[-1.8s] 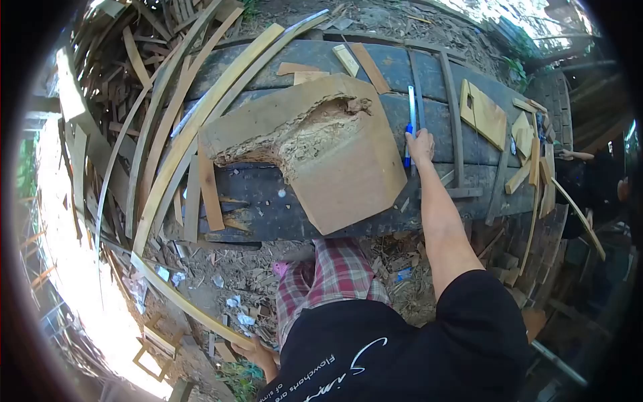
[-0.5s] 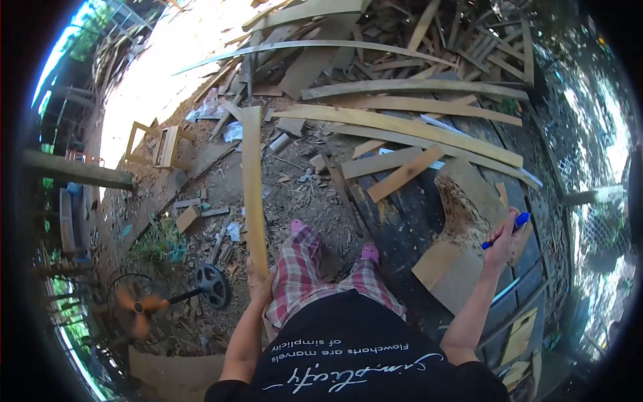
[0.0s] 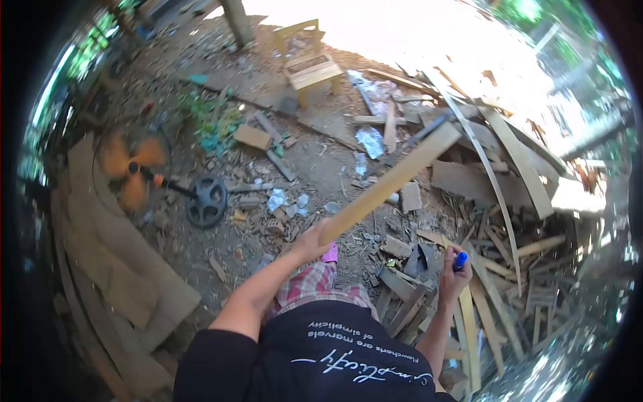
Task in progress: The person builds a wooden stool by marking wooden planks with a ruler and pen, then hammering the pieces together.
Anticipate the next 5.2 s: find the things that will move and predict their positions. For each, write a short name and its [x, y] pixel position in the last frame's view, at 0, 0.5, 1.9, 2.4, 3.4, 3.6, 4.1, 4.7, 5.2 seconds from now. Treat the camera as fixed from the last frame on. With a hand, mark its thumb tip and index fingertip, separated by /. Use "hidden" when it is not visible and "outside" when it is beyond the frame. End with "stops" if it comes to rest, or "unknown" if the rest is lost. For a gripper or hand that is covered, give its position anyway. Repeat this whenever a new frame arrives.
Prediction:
long pale wooden plank: [370, 199] [380, 107] [278, 70] [286, 69] [273, 88] [268, 88] [265, 107] [271, 60] [284, 13]
blue marker pen: [459, 262] [537, 117] [345, 49] [334, 52] [305, 72] [298, 78] [307, 92] [305, 44] [308, 47]
left hand: [330, 246]/[328, 217] [391, 113]/[406, 92] [276, 74]/[274, 68] [273, 81]/[273, 74] [255, 106]/[253, 101] [271, 98]/[270, 91] [281, 113]/[281, 108] [279, 66]/[279, 61] [286, 16]/[281, 14]
right hand: [455, 249]/[454, 248] [534, 93]/[540, 104] [338, 49]/[343, 49] [328, 53]/[332, 54] [299, 73]/[303, 74] [293, 79]/[297, 80] [303, 92]/[308, 94] [298, 46]/[302, 47] [304, 46]/[304, 47]

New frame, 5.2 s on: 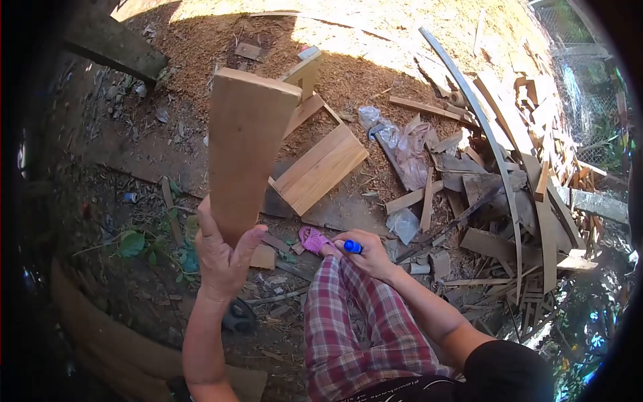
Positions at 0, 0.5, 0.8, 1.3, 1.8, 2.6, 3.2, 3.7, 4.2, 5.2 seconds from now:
long pale wooden plank: [239, 186] [454, 344] [471, 272] [374, 233] [434, 246] [411, 246] [411, 231] [397, 167] [394, 179] [393, 177]
blue marker pen: [351, 247] [414, 269] [449, 280] [451, 287] [461, 295] [422, 309] [423, 279] [412, 206] stops
right hand: [339, 247]/[336, 239] [410, 272]/[404, 256] [442, 280]/[443, 256] [444, 284]/[444, 283] [454, 289]/[454, 298] [418, 296]/[415, 305] [418, 266]/[417, 276] [405, 200]/[405, 204] stops

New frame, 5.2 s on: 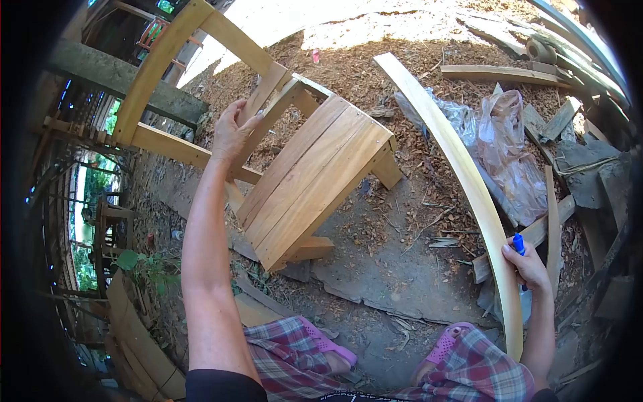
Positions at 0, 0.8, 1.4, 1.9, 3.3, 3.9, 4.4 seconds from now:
long pale wooden plank: [479, 196] [477, 192] [481, 198] [483, 206] [478, 208] [425, 206] [398, 176]
blue marker pen: [519, 251] [517, 253] [517, 256] [517, 254] [520, 252] [515, 269] [514, 265]
short reddish wooden slat: [254, 106] [232, 243] [256, 259] stops
left hand: [257, 117]/[244, 103] [238, 225]/[228, 224] [293, 149]/[289, 142] [346, 94]/[329, 109] [341, 185]/[339, 165] [374, 150]/[366, 110] [358, 141]/[351, 111]
right hand: [504, 247]/[502, 253] [502, 245]/[503, 252] [502, 246]/[502, 252] [501, 246]/[501, 252] [505, 252]/[506, 260] [493, 275]/[500, 285] [486, 273]/[488, 276]

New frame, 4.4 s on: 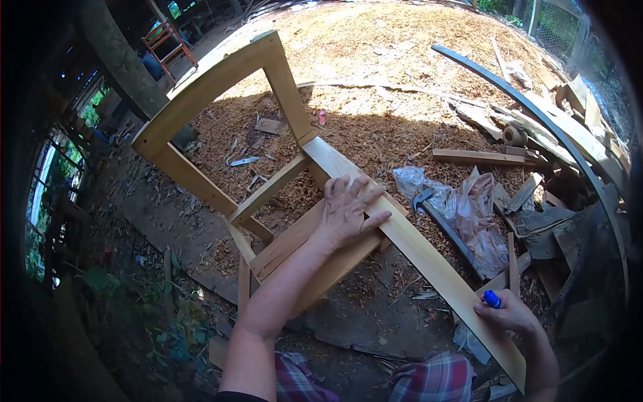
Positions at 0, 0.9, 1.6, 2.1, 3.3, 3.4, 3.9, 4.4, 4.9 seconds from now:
long pale wooden plank: [417, 246] [423, 245] [436, 261] [438, 267] [435, 274] [433, 276] [447, 279] [456, 287] [454, 291]
blue marker pen: [493, 300] [467, 260] [442, 229] [436, 223] [470, 299] [469, 299] [473, 284] [510, 287] [502, 269]
left hand: [387, 217]/[380, 191] [388, 206]/[382, 188] [386, 194]/[382, 187] [385, 195]/[380, 185] [437, 278]/[428, 268] [434, 280]/[424, 270] [437, 272]/[416, 266] [453, 270]/[431, 264] [443, 272]/[424, 267]
right hand: [476, 308]/[475, 310] [454, 269]/[443, 243] [432, 236]/[419, 218] [427, 234]/[415, 218] [458, 297]/[445, 278] [454, 300]/[444, 279] [464, 287]/[468, 261] [506, 275]/[490, 273] [513, 255]/[498, 257]

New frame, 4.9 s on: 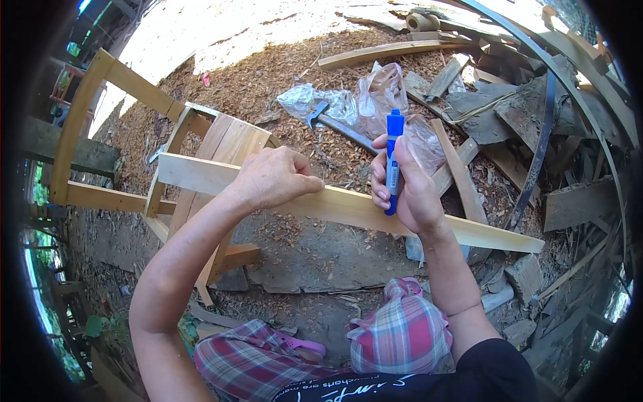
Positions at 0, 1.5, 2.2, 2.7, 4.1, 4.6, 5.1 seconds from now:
long pale wooden plank: [347, 206] [334, 195] [312, 193] [317, 192] [307, 120] [275, 145] [263, 139]
blue marker pen: [393, 163] [404, 182] [398, 215] [403, 197] [409, 106] [369, 159] [347, 143]
left hand: [317, 187]/[297, 187] [364, 195]/[360, 181] [391, 230]/[389, 209] [318, 218]/[310, 181] [282, 142]/[269, 97] [254, 159]/[260, 117] [244, 149]/[250, 118]
right hand: [400, 140]/[382, 149] [388, 176]/[405, 179] [386, 234]/[392, 228] [389, 209]/[396, 202] [393, 125]/[414, 135] [345, 167]/[363, 182] [323, 151]/[341, 163]

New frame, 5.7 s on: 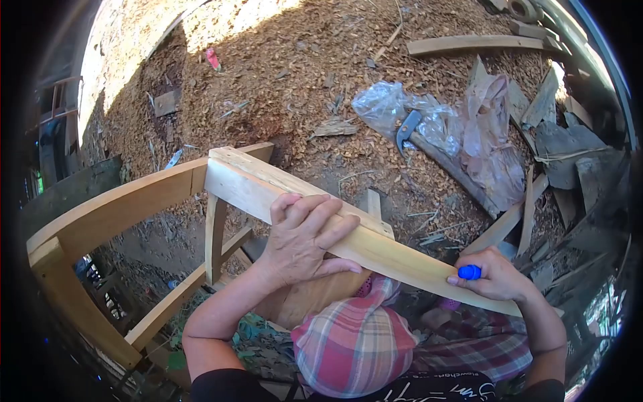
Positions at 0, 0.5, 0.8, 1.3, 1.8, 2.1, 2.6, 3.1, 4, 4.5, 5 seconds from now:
long pale wooden plank: [377, 253] [393, 262] [392, 266] [387, 262] [385, 260] [384, 260] [385, 261] [388, 262] [565, 371] [566, 387] hidden
blue marker pen: [469, 272] [465, 279] [503, 227] [461, 218] [453, 215] [452, 215] [460, 218] [487, 292] [570, 379] hidden hidden
right hand: [450, 282]/[462, 280] [455, 284]/[465, 281] [515, 208]/[483, 220] [429, 224]/[434, 225] [423, 223]/[429, 225] [417, 224]/[425, 226] [425, 224]/[428, 226] [474, 284]/[482, 281] [571, 379]/[576, 371] unknown

